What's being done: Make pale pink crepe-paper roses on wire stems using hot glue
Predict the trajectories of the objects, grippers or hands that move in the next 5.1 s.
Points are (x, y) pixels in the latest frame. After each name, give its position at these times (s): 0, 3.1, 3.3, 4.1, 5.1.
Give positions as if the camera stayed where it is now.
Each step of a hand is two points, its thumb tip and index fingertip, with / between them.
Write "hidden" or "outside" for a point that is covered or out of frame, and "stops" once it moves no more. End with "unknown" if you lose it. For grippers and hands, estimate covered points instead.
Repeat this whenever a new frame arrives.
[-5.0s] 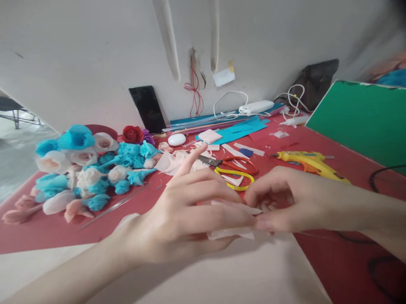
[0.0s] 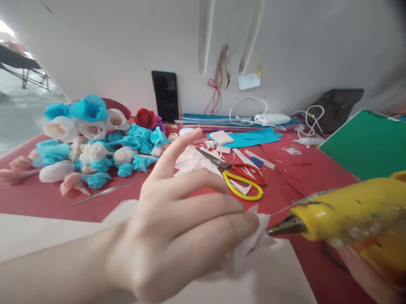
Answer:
pale pink crepe-paper rose on wire stem: (251, 238) (238, 218) (238, 220) (243, 231) (241, 238)
left hand: (227, 222)/(250, 230) (251, 220)/(251, 219) (260, 230)/(256, 230) (264, 231)/(255, 231) (259, 235)/(258, 229)

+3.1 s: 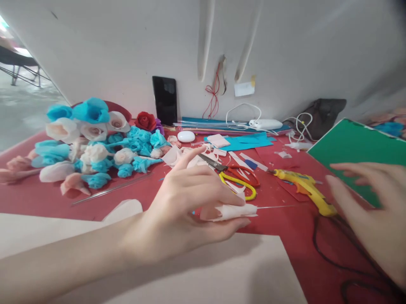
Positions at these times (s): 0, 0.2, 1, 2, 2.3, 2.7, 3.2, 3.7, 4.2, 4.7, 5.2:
pale pink crepe-paper rose on wire stem: (232, 212) (232, 213) (236, 222) (235, 227) (232, 220) (233, 220) (234, 215) (234, 191) (232, 187) (231, 185) (240, 182)
left hand: (244, 214)/(243, 212) (250, 221)/(247, 220) (253, 222)/(246, 221) (250, 225)/(249, 220) (251, 225)/(250, 219) (253, 230)/(256, 222) (244, 225)/(260, 194) (252, 220)/(247, 215) (251, 207)/(260, 208) (245, 205)/(252, 206) (246, 219)/(249, 197)
right hand: (331, 181)/(331, 171) (327, 237)/(313, 227) (285, 239)/(269, 226) (292, 228)/(272, 224) (277, 219)/(261, 221) (263, 214)/(251, 201) (250, 216)/(245, 222) (247, 203)/(240, 213) (242, 197)/(235, 201) (250, 197)/(237, 198) (247, 199)/(250, 209)

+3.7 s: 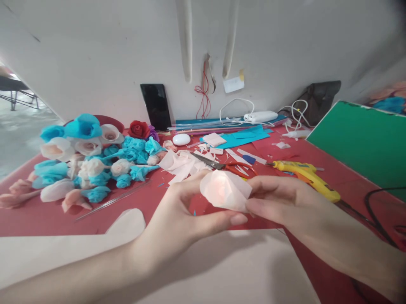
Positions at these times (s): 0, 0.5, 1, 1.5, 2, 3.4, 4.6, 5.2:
pale pink crepe-paper rose on wire stem: (226, 191) (224, 187) (223, 185) (231, 181) (278, 150) (299, 115) (324, 95) (262, 140)
left hand: (246, 218)/(241, 214) (244, 206)/(253, 205) (239, 204)/(246, 204) (243, 217)/(245, 195) (267, 206)/(269, 219) (289, 211)/(302, 214) (211, 167)/(209, 173) (223, 172)/(227, 142)
right hand: (240, 201)/(235, 212) (234, 197)/(228, 201) (242, 195)/(230, 198) (240, 197)/(243, 208) (285, 167)/(285, 189) (294, 128)/(295, 146) (306, 114)/(307, 122) (269, 152)/(270, 170)

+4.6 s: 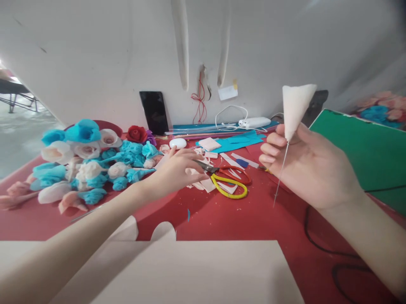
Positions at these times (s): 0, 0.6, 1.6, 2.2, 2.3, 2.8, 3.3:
pale pink crepe-paper rose on wire stem: (296, 108) (245, 146) (225, 185) (223, 176) (221, 176) (222, 180) (217, 208)
left hand: (204, 170)/(202, 176) (214, 175)/(219, 147) (249, 210)/(251, 195) (248, 192)/(249, 190) (246, 188)/(246, 187) (243, 192)/(241, 186) (233, 213)/(227, 210)
right hand: (285, 124)/(282, 131) (251, 157)/(252, 173) (238, 204)/(243, 208) (238, 194)/(239, 198) (237, 196)/(234, 193) (239, 192)/(238, 199) (236, 218)/(241, 227)

